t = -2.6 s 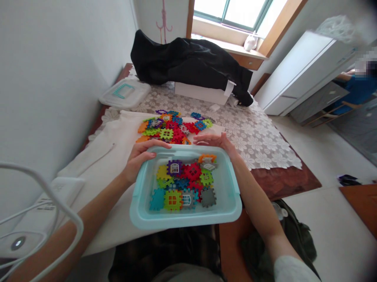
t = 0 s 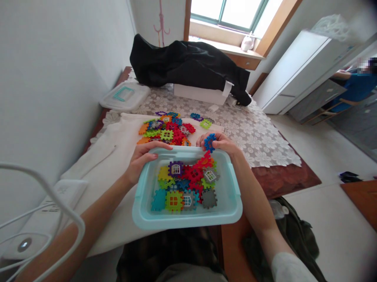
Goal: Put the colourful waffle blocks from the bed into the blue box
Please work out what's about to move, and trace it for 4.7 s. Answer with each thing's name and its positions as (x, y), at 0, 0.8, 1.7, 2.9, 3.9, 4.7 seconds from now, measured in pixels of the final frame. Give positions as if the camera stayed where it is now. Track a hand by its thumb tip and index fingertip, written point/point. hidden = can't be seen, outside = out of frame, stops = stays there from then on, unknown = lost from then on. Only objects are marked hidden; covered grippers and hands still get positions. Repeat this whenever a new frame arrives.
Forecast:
bunch of blue, red and orange blocks: (209, 145) (189, 181) (189, 181) (189, 181) hidden hidden
red window block: (186, 129) (186, 129) (189, 132) (191, 167) stops
right hand: (212, 143)/(203, 144) (185, 139)/(185, 128) (192, 132)/(192, 130) (186, 144)/(185, 137) (213, 124)/(191, 127) (191, 136)/(195, 135)

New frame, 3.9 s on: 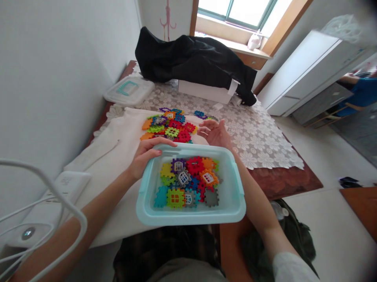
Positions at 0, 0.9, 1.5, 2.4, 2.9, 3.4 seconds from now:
red waffle block: (186, 135) (193, 136) (168, 180) (168, 180) (168, 180) hidden
orange and lime green blocks: hidden hidden hidden (152, 130) (165, 160) (166, 174)
left hand: (163, 153)/(174, 148) (163, 154)/(174, 148) (162, 153)/(173, 145) (155, 133)/(152, 132) (162, 148)/(162, 148) (158, 142)/(159, 136)
right hand: (218, 123)/(195, 125) (195, 135)/(198, 133) (224, 121)/(211, 132) (211, 147)/(196, 145) (210, 146)/(199, 145) (210, 145)/(200, 145)

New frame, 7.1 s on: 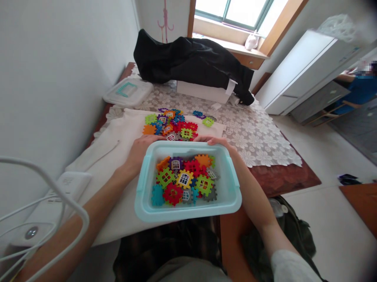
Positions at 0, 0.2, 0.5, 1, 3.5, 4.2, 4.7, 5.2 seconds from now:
orange frame block: (167, 130) (162, 133) (161, 128) (170, 195) stops
yellow waffle block: hidden hidden hidden hidden (134, 225) (167, 185) (183, 168) (183, 168)
left hand: (164, 148)/(166, 147) (163, 146)/(165, 146) (157, 131)/(155, 132) (158, 133)/(160, 134) (103, 163)/(126, 155) unknown

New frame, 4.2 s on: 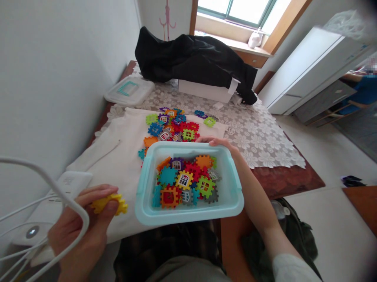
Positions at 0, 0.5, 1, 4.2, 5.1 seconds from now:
yellow waffle block: (168, 187) (184, 169) (184, 169) hidden hidden
teal and grey blocks: hidden hidden hidden (161, 129) (150, 129)

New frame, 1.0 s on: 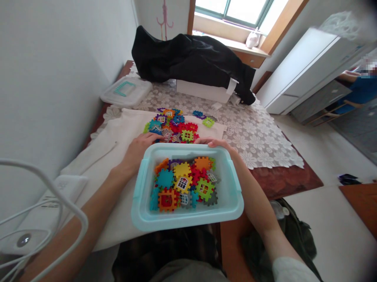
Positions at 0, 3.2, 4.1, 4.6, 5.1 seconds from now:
teal and grey blocks: hidden (159, 130) (147, 131) (171, 173) (171, 173)
left hand: (161, 147)/(165, 141) (156, 150)/(161, 139) (145, 128)/(140, 122) (153, 136)/(163, 147) (163, 146)/(162, 132)

